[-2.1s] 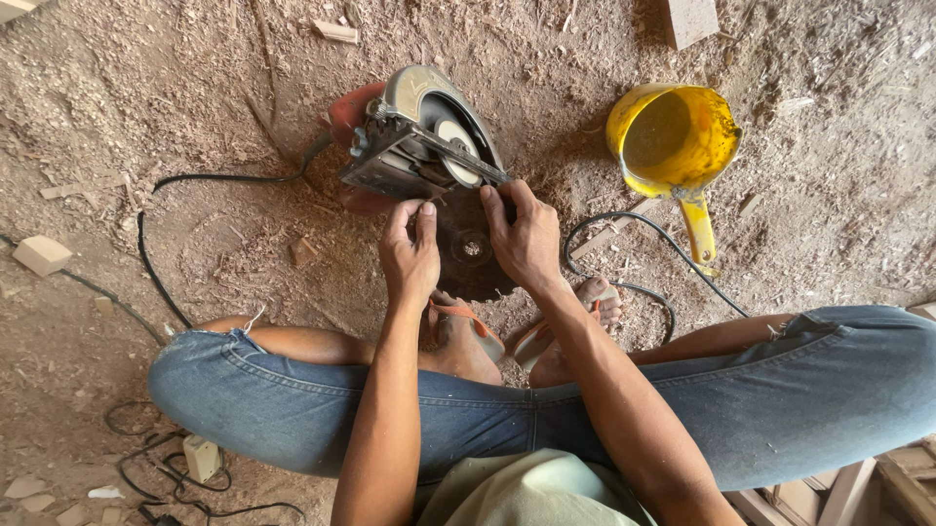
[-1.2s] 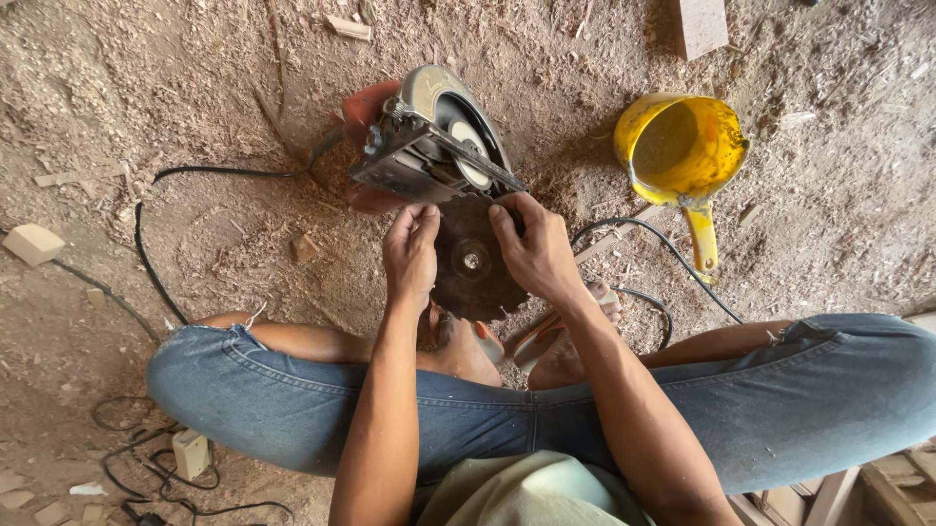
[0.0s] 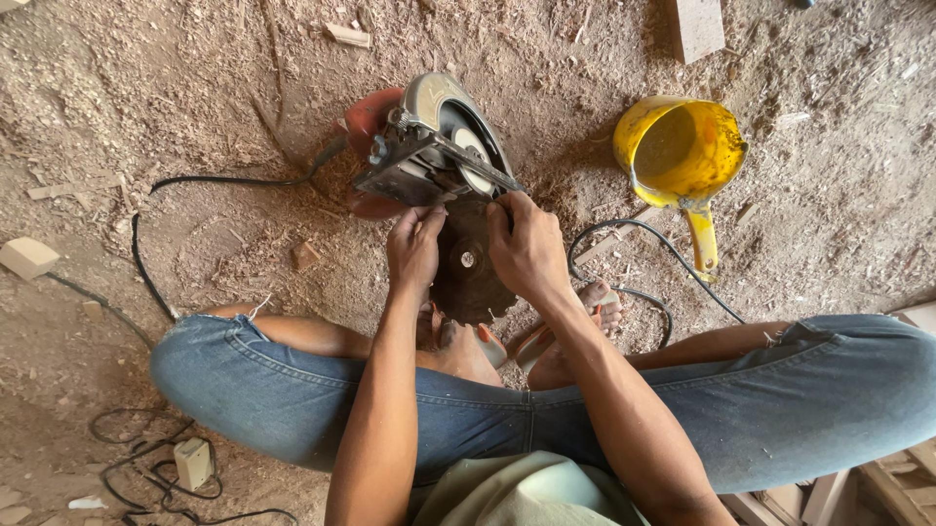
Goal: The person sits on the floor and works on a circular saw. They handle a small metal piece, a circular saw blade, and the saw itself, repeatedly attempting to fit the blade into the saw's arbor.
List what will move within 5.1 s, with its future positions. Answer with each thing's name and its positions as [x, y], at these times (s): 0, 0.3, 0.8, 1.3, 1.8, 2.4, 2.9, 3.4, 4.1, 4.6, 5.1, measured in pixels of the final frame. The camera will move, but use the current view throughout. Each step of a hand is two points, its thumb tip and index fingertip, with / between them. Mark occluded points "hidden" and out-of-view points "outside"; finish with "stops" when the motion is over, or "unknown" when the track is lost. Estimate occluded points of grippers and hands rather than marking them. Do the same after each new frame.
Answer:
dark circular saw blade: [468, 259] [469, 258] [467, 257] [468, 253] [468, 252] [526, 367] [627, 522] [602, 441] outside outside outside
left hand: [440, 210]/[446, 214] [441, 208]/[446, 213] [440, 205]/[447, 212] [439, 202]/[446, 210] [439, 202]/[447, 206] [494, 384]/[492, 368] outside [563, 462]/[561, 459] outside outside outside
right hand: [492, 207]/[496, 213] [493, 206]/[497, 212] [492, 203]/[497, 210] [493, 201]/[495, 207] [492, 199]/[496, 203] [572, 319]/[554, 306] [653, 453]/[617, 430] [660, 417]/[632, 394] outside outside outside

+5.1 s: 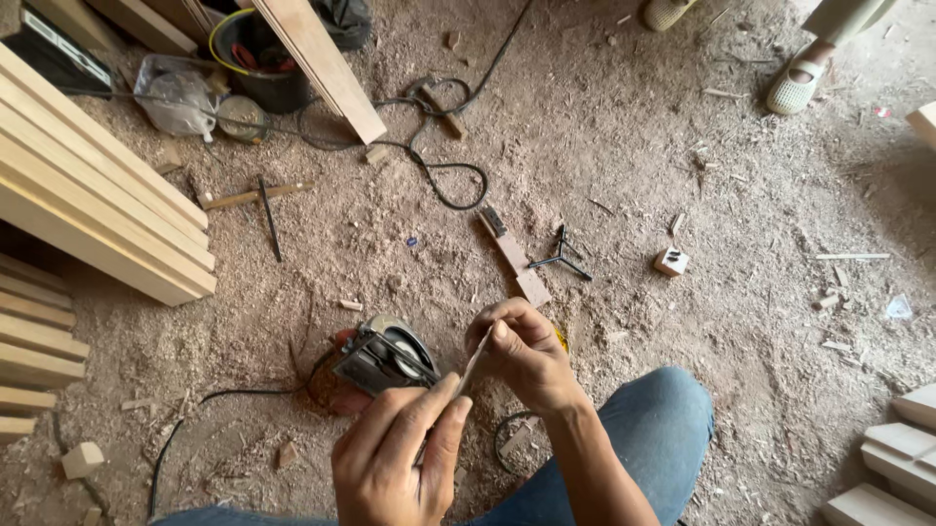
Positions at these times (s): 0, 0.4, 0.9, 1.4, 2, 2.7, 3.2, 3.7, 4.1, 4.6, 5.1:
dark circular saw blade: [472, 365] [476, 360] [483, 332] [469, 361] [439, 416] [431, 416] [428, 413] [425, 400] [418, 394] [410, 395] [399, 396]
left hand: [463, 402]/[449, 380] [443, 386]/[435, 373] [447, 341]/[449, 323] [420, 363]/[425, 351] [394, 367]/[394, 363] [396, 380]/[403, 381] [392, 368]/[396, 370] [383, 352]/[381, 347] [377, 347]/[381, 345] [380, 338]/[388, 341] [381, 336]/[388, 344]
right hand: [502, 331]/[488, 321] [515, 330]/[506, 318] [535, 329]/[529, 323] [509, 338]/[502, 330] [475, 372]/[455, 344] [473, 384]/[459, 354] [461, 377]/[451, 350] [445, 372]/[439, 342] [444, 354]/[433, 322] [431, 359]/[422, 330] [412, 360]/[410, 332]

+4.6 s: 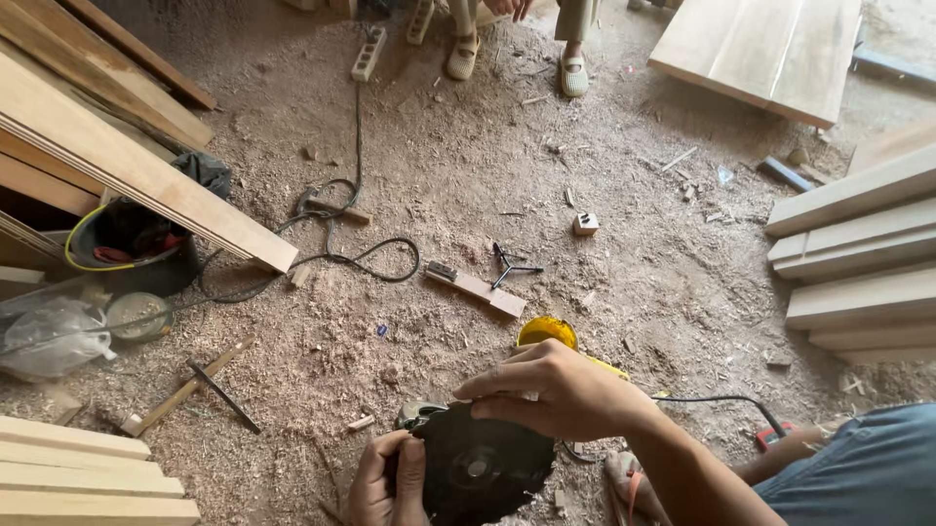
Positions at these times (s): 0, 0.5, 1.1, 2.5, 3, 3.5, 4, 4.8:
dark circular saw blade: [477, 466] [470, 472] [488, 466] [505, 474] [502, 483] [500, 486] [492, 483] [502, 496]
left hand: [411, 442]/[417, 442] [412, 439]/[421, 443] [430, 443]/[435, 446] [454, 496]/[452, 496] [460, 487]/[466, 492] [456, 497]/[466, 507] [457, 489]/[464, 498] [457, 493]/[464, 499]
right hand: [486, 414]/[461, 396] [472, 424]/[452, 405] [489, 410]/[466, 392] [498, 422]/[472, 412] [491, 436]/[473, 433] [497, 447]/[509, 451] [489, 445]/[500, 456] [479, 455]/[489, 458]

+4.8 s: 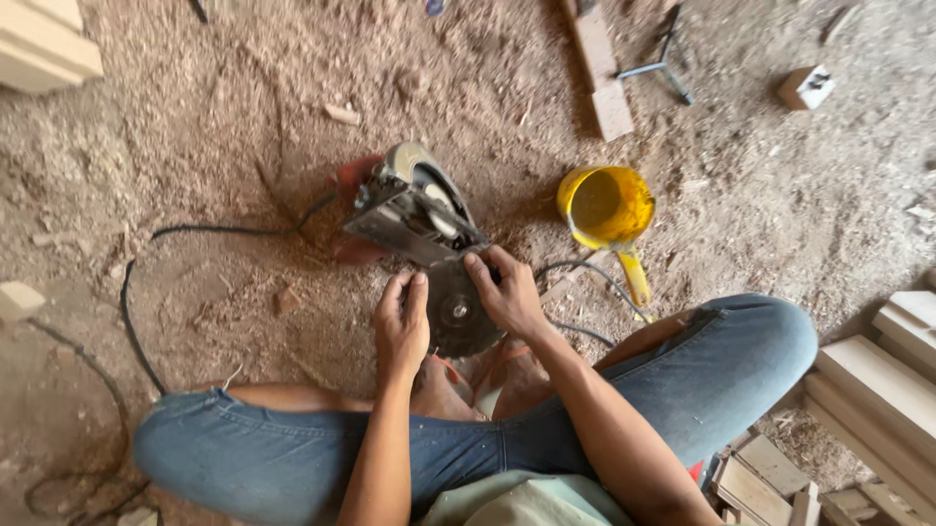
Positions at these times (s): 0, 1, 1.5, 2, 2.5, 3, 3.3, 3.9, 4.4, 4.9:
right hand: [469, 259]/[474, 259] [481, 297]/[489, 296] [492, 282]/[490, 276] [473, 269]/[473, 266] [477, 279]/[483, 275] [467, 259]/[472, 271] stops

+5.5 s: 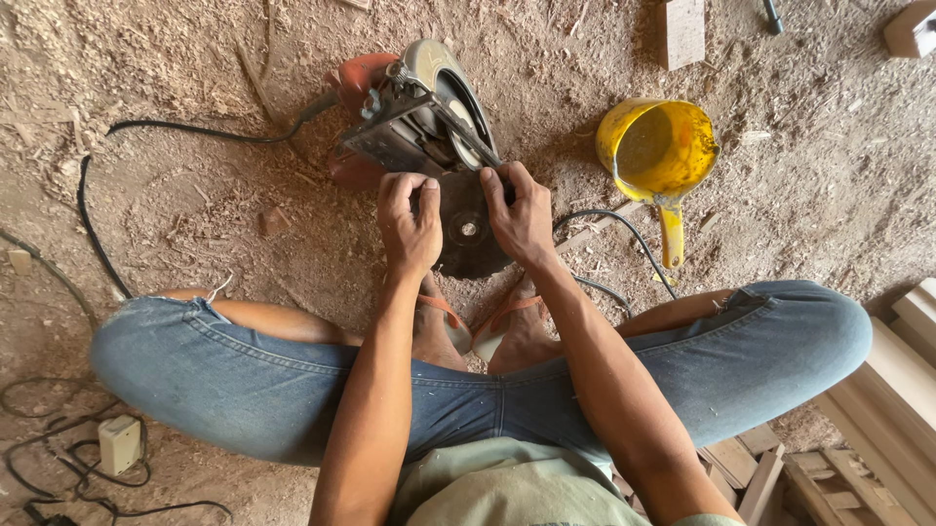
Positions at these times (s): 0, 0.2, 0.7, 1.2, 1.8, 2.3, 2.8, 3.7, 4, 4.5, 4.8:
dark circular saw blade: [468, 228] [467, 228] [467, 228] [466, 228] [476, 262] [469, 272] [462, 262] [463, 237] stops
left hand: [431, 181]/[428, 188] [431, 181]/[427, 186] [432, 182]/[427, 186] [432, 181]/[428, 187] [451, 249]/[453, 244] [438, 266]/[438, 258] [424, 204]/[427, 203] [428, 184]/[433, 189] stops
right hand: [487, 172]/[492, 188] [486, 171]/[492, 188] [485, 172]/[491, 189] [486, 173]/[491, 190] [510, 218]/[495, 215] [496, 243]/[491, 226] [487, 219]/[493, 219] [484, 186]/[491, 192] stops

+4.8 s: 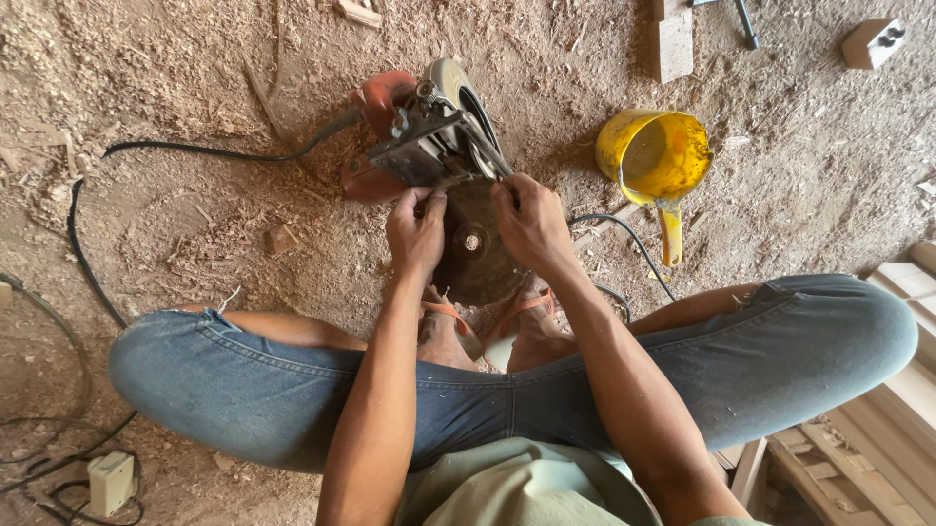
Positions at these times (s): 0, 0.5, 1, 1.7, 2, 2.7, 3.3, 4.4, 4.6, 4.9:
dark circular saw blade: [472, 243] [470, 241] [470, 240] [469, 240] [467, 239] [487, 313] [512, 306] [502, 297] stops
left hand: [439, 190]/[442, 198] [441, 190]/[442, 194] [440, 188]/[443, 194] [439, 185]/[444, 193] [437, 184]/[441, 193] [467, 299]/[459, 298] [514, 336]/[506, 321] [463, 311]/[450, 301] stops
right hand: [498, 188]/[502, 202] [499, 185]/[501, 205] [498, 183]/[501, 203] [497, 183]/[500, 202] [495, 183]/[500, 198] [522, 260]/[507, 260] [532, 270]/[509, 269] [540, 274]/[529, 258] stops

